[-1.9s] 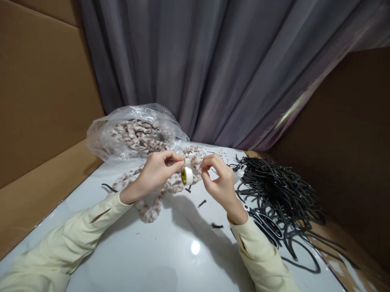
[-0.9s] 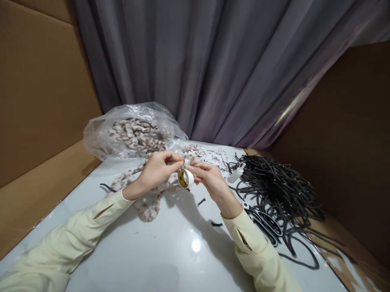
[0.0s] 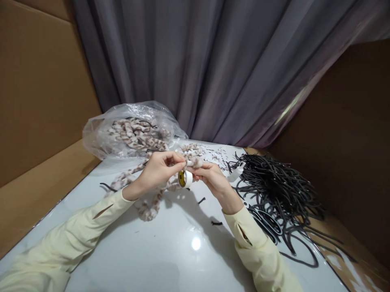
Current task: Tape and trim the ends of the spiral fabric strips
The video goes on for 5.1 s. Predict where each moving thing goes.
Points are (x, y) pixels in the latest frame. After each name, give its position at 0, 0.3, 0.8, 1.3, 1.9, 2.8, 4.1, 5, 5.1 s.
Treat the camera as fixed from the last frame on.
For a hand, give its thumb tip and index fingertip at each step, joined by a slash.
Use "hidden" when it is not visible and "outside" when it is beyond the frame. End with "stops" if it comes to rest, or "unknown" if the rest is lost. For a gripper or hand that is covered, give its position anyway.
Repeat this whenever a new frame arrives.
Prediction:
white tape roll with yellow core: (185, 178) (187, 178) (187, 180) (183, 180) (189, 193) (190, 198) (195, 185) (197, 173) (197, 173)
left hand: (185, 164)/(182, 166) (186, 164)/(184, 163) (184, 166)/(186, 167) (183, 167)/(185, 169) (191, 180)/(192, 180) (191, 182)/(193, 184) (193, 192)/(194, 194) (191, 194)/(188, 196) (191, 193)/(188, 195)
right hand: (188, 170)/(187, 169) (188, 169)/(188, 168) (188, 171)/(187, 171) (198, 168)/(197, 169) (195, 191)/(188, 180) (199, 193)/(191, 185) (192, 183)/(185, 184) (193, 166)/(188, 166) (193, 166)/(188, 166)

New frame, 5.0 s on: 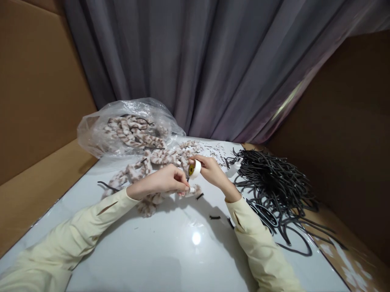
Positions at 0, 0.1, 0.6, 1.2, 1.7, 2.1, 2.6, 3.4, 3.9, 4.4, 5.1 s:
white tape roll with yellow core: (194, 169) (195, 169) (196, 171) (194, 178) (194, 184) (190, 187) (190, 189) (195, 197) (193, 202) (190, 193) (179, 183)
black and white scissors: (260, 212) (260, 212) (260, 212) (260, 212) (260, 212) (260, 212) (260, 212) (260, 212) (260, 212) (260, 212) (249, 206)
fluffy white and brown spiral fabric strip: (161, 196) (162, 196) (162, 195) (160, 193) (156, 194) (152, 198) (154, 201) (155, 203) (157, 202) (158, 197) (161, 191)
left hand: (189, 190)/(186, 191) (189, 189)/(186, 191) (188, 189)/(185, 191) (186, 178)/(182, 180) (185, 168)/(181, 168) (184, 167)/(179, 169) (187, 175)/(182, 180) (197, 181)/(187, 189) (198, 182)/(186, 193) (195, 176)/(182, 184) (187, 168)/(177, 178)
right hand: (191, 162)/(186, 162) (191, 162)/(186, 162) (191, 164)/(188, 164) (191, 170)/(188, 170) (187, 193)/(190, 160) (188, 187)/(187, 162) (194, 176)/(191, 173) (199, 181)/(193, 186) (191, 186)/(194, 190) (266, 207)/(272, 213) (265, 217)/(263, 213)

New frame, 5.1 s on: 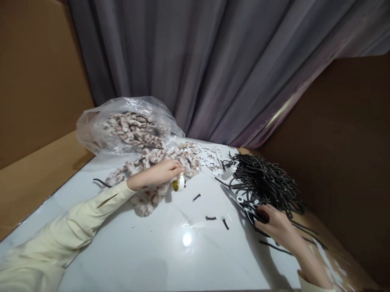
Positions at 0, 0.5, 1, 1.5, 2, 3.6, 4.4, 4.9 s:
white tape roll with yellow core: (179, 183) (184, 190) (182, 193) (183, 197) (181, 203) (191, 194) stops
black and white scissors: (247, 207) (261, 204) (225, 205) (223, 205) (222, 205) (234, 205) stops
left hand: (188, 169)/(177, 178) (192, 173)/(176, 180) (189, 181)/(180, 188) (188, 185)/(181, 191) (187, 190)/(181, 194) unknown
right hand: (258, 218)/(256, 214) (269, 216)/(271, 210) (234, 218)/(239, 215) (233, 216)/(236, 214) (236, 214)/(238, 212) (191, 193)/(191, 199) (197, 188)/(198, 181) (191, 186)/(189, 179)

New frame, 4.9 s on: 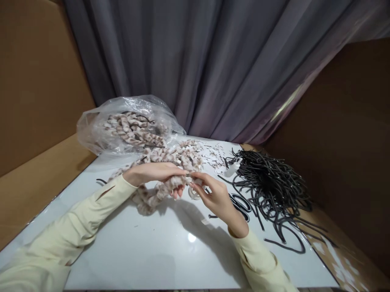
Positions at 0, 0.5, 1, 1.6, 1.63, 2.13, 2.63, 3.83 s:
fluffy white and brown spiral fabric strip: (161, 191) (162, 192) (159, 191) (157, 191) (157, 191) (162, 198) (163, 191) (176, 163)
left hand: (192, 175)/(183, 196) (191, 184)/(184, 201) (190, 182)/(187, 196) (188, 181)/(182, 189) (188, 181)/(183, 189) (192, 186)/(187, 196) (185, 166)/(185, 172) (168, 121)/(171, 125)
right hand: (192, 185)/(190, 178) (194, 189)/(187, 183) (199, 191)/(188, 180) (193, 191)/(186, 180) (193, 191)/(186, 179) (189, 191)/(184, 185) (193, 182)/(199, 168) (228, 131)/(222, 137)

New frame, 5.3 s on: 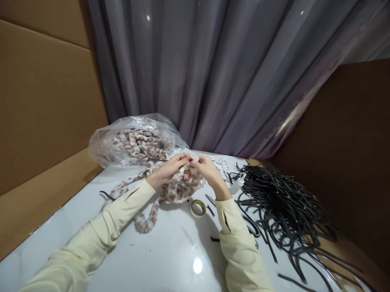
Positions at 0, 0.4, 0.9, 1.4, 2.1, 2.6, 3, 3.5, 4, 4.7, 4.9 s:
left hand: (192, 155)/(192, 162) (191, 155)/(190, 159) (190, 152)/(191, 158) (186, 149)/(188, 156) (186, 150)/(187, 156) (184, 150)/(186, 157) (186, 152)/(186, 160) (186, 151)/(187, 157) (185, 153)/(184, 159) (192, 167)/(183, 175) (193, 168)/(184, 174)
right hand: (190, 163)/(187, 164) (192, 164)/(190, 168) (196, 165)/(194, 169) (193, 162)/(187, 161) (190, 166)/(189, 170) (190, 166)/(189, 172) (181, 168)/(187, 175) (179, 167)/(184, 175) (180, 166)/(189, 171) (187, 172)/(190, 170) (195, 170)/(189, 160)

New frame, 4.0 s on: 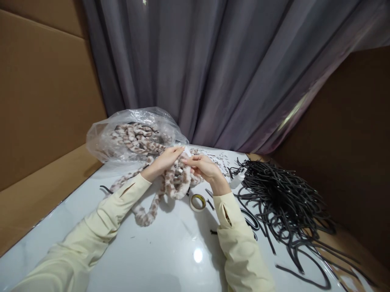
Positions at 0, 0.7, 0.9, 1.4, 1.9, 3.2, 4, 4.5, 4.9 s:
white tape roll with yellow core: (198, 202) (198, 202) (198, 202) (198, 202) (198, 202) (188, 200) (179, 183) (173, 182) (172, 182)
fluffy white and brown spiral fabric strip: (179, 180) (179, 178) (176, 178) (175, 177) (177, 186) (168, 175) (166, 181) (155, 173) (155, 173)
left hand: (185, 148)/(184, 154) (192, 162)/(183, 169) (193, 163)/(184, 168) (189, 163)/(189, 164) (189, 170)/(185, 175) (174, 154)/(172, 163) (179, 162)/(175, 170) (187, 161)/(180, 169) (185, 158)/(182, 168)
right hand: (180, 161)/(189, 165) (186, 167)/(190, 165) (195, 164)/(189, 154) (194, 167)/(192, 172) (196, 168)/(193, 170) (189, 208)/(190, 203) (180, 188)/(177, 176) (181, 174)/(182, 172) (179, 175)/(182, 173)

